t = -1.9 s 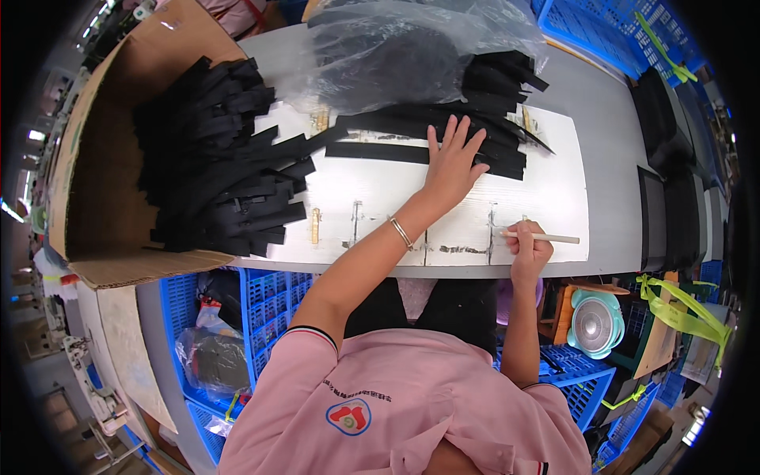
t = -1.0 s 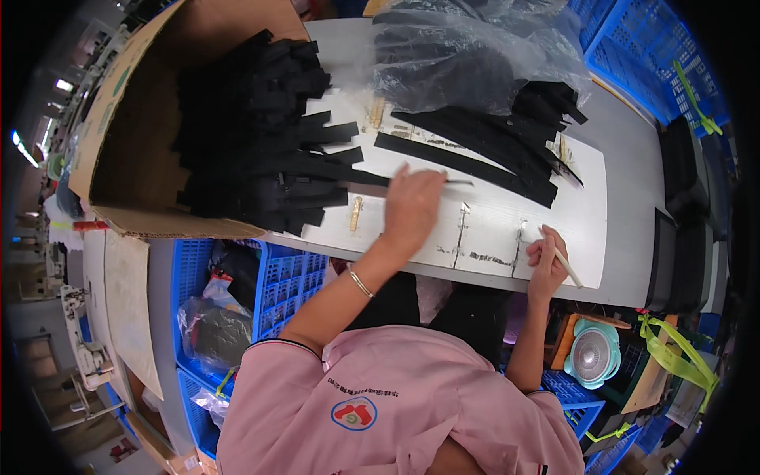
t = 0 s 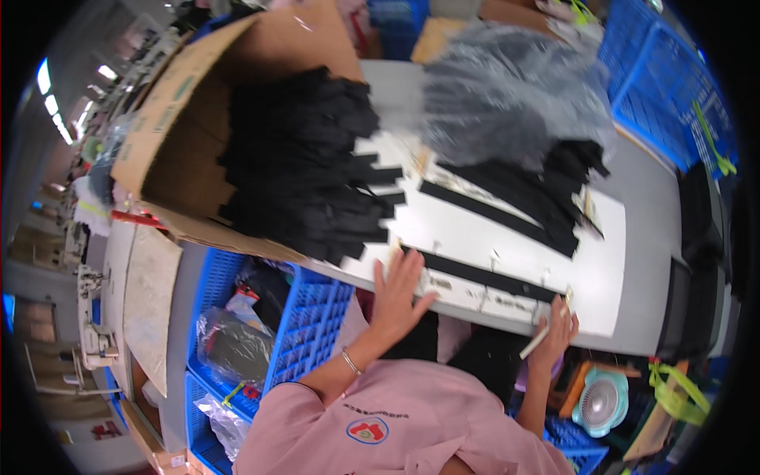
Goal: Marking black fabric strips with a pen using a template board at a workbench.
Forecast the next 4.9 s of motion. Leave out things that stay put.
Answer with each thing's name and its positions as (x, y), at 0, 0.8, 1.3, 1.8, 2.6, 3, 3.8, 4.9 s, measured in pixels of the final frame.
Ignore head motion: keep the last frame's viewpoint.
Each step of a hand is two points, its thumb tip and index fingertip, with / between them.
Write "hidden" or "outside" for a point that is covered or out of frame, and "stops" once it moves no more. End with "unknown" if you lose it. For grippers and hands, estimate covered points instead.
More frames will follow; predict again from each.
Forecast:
white marking pen: (543, 334) (489, 294) (502, 276) (508, 279) (503, 276) (477, 273) (473, 269) (527, 288)
right hand: (543, 319)/(554, 303) (482, 268)/(483, 249) (482, 261)/(476, 256) (483, 262)/(481, 261) (474, 265)/(476, 264) (449, 259)/(450, 259) (445, 257)/(445, 259) (503, 272)/(501, 276)

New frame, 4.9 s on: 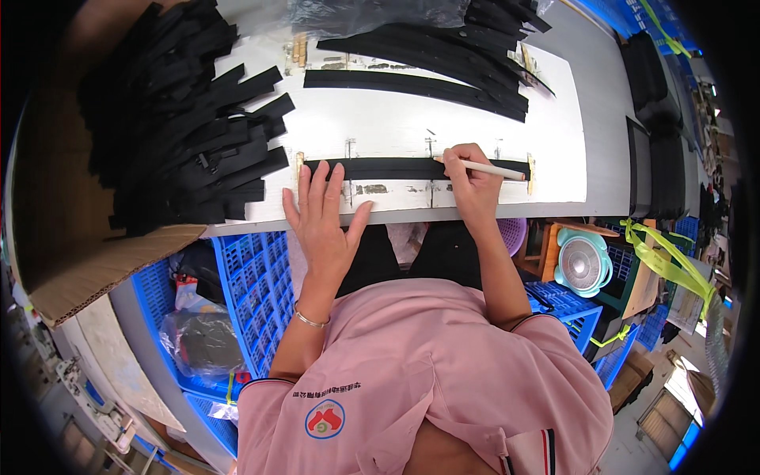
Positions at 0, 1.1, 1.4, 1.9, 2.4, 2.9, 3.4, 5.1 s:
white marking pen: (481, 167) (474, 173) (469, 175) (535, 177) (522, 177) (526, 181) (543, 187) (494, 218)
black fabric strip: (416, 169) (418, 168) (419, 169) (416, 169) (416, 174) (416, 175) (416, 176) (422, 120)
left hand: (366, 206)/(339, 171) (419, 181)/(420, 168) (418, 181)/(419, 168) (413, 180)/(416, 169) (477, 182)/(481, 173) (478, 182)/(482, 174) (465, 197)/(472, 169) (453, 178)/(463, 160)
right hand: (445, 154)/(444, 159) (438, 165)/(439, 172) (434, 169)/(437, 176) (511, 162)/(507, 167) (496, 163)/(493, 166) (498, 170)/(496, 177) (517, 174)/(511, 179) (482, 197)/(487, 174)

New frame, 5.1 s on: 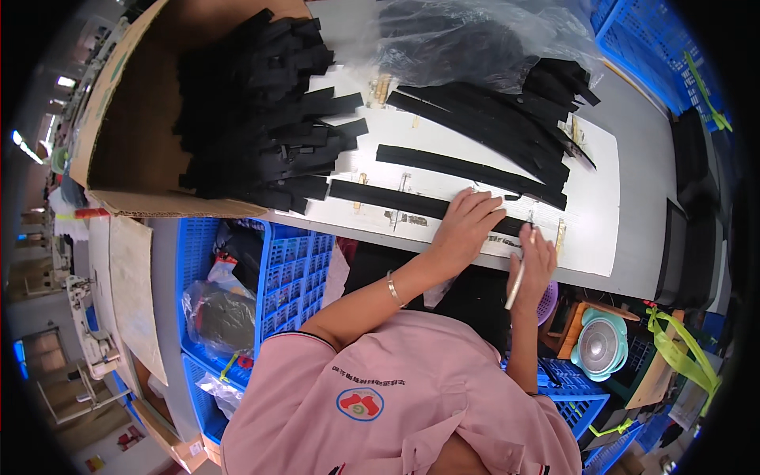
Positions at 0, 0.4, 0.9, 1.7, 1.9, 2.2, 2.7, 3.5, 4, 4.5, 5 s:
white marking pen: (519, 273) (545, 277) (505, 239) (446, 208) (448, 211) (446, 215) (514, 226) (507, 229) (505, 230) (564, 242) (552, 240)
black fabric strip: (432, 208) (460, 213) (462, 213) (462, 213) (462, 214) (463, 215) (458, 215) stops
left hand: (489, 228)/(500, 213) (411, 225)/(402, 195) (402, 227)/(391, 195) (407, 228)/(395, 196) unknown
right hand: (513, 252)/(520, 231) (542, 256)/(550, 242) (481, 217)/(473, 205) (416, 197)/(414, 193) (418, 201)/(415, 199) (414, 207)/(414, 210) (490, 209)/(483, 210) (480, 209)/(477, 214) (480, 218)/(476, 229) (545, 224)/(535, 225) (533, 223)/(527, 224)

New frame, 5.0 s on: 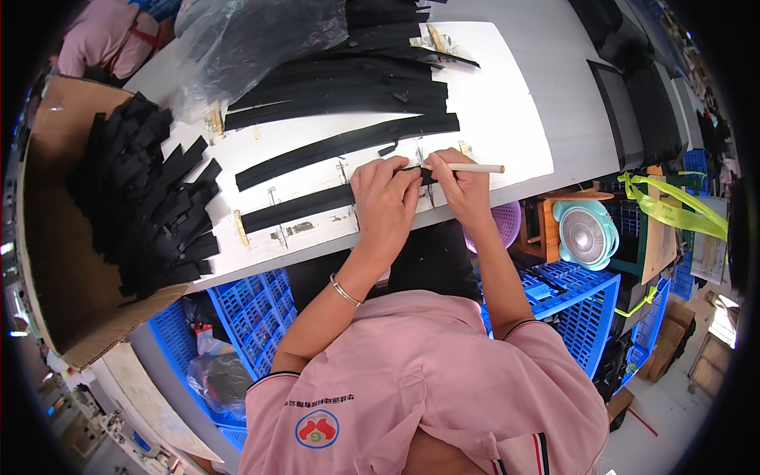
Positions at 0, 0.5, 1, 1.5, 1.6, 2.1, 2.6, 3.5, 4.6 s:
white marking pen: (464, 167) (464, 166) (488, 168) (486, 163) (482, 164) (445, 218) (446, 217) (463, 216) (326, 201)
black fabric strip: (350, 194) (346, 193) (341, 143) (338, 130) stops
black fabric strip: hidden hidden hidden hidden hidden (312, 200) (332, 189) (347, 195) (342, 198)
left hand: (417, 183)/(415, 174) (414, 183)/(412, 171) (389, 163)/(377, 130) (214, 214)/(198, 201) (209, 212)/(200, 201) (411, 179)/(413, 160) (388, 181)/(387, 159) (308, 241)/(283, 214) (316, 239)/(280, 212)
right hand: (433, 160)/(428, 163) (434, 165)/(431, 173) (460, 157)/(449, 167) (454, 154)/(444, 161) (450, 154)/(441, 162) (426, 187)/(425, 166) (430, 201)/(441, 172) (452, 192)/(453, 169) (294, 205)/(295, 202)

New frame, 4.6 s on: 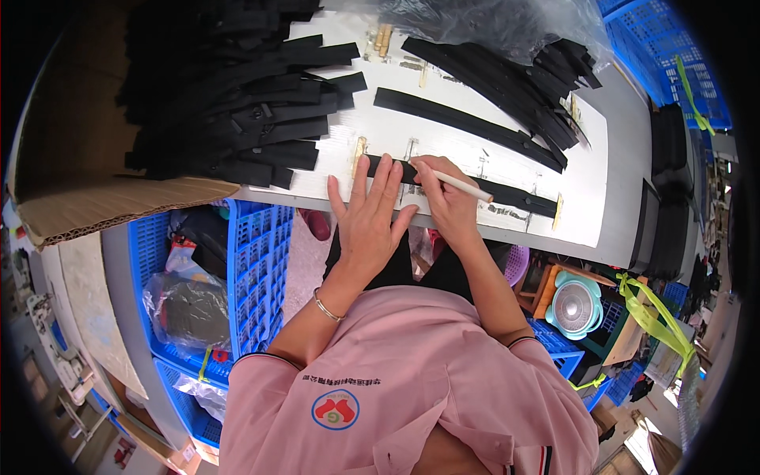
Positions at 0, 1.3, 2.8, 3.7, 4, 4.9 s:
white marking pen: (452, 182) (517, 197) (568, 211) (551, 214) (556, 216) (567, 221)
black fabric strip: (465, 186) (458, 186) (450, 184) (452, 185) (452, 185) (468, 132)
left hand: (411, 209)/(398, 165) (451, 226)/(447, 179) (452, 223)/(457, 187) (513, 206)/(517, 197) (513, 206)/(517, 197) (510, 166)/(513, 142)
right hand: (421, 168)/(416, 164) (492, 179)/(482, 180) (546, 196)/(533, 200) (534, 196)/(526, 195) (538, 199)/(528, 200) (551, 203)/(538, 205)

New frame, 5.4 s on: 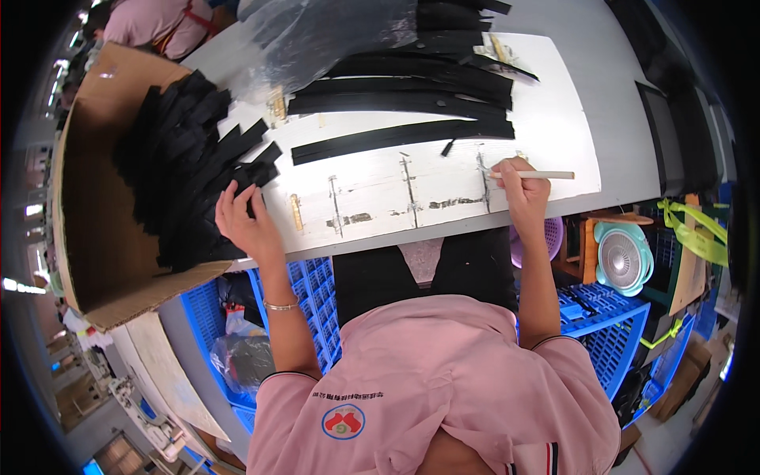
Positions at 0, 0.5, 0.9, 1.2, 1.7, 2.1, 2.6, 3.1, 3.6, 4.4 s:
white marking pen: (532, 175) (504, 221) (497, 230) (516, 227) (520, 224) (459, 222) (385, 192) (384, 193) (404, 192) (455, 182)
black fabric strip: hidden (381, 201) (394, 186) (406, 177) (406, 190) (403, 191) stops
left hand: (261, 192)/(254, 183) (457, 177)/(463, 161) (414, 196)/(419, 175) (360, 210)/(346, 181) (361, 231)/(334, 202) (364, 231)/(335, 203) (367, 229)/(339, 201) (368, 228)/(339, 202) (366, 229)/(338, 203) (407, 211)/(401, 189)
right hand: (503, 164)/(496, 171) (486, 187)/(486, 167) (489, 208)/(496, 184) (511, 200)/(517, 181) (517, 198)/(519, 178) (432, 192)/(423, 175) (353, 193)/(350, 190) (351, 201)/(352, 202) (368, 199)/(367, 205) (421, 175)/(422, 180)

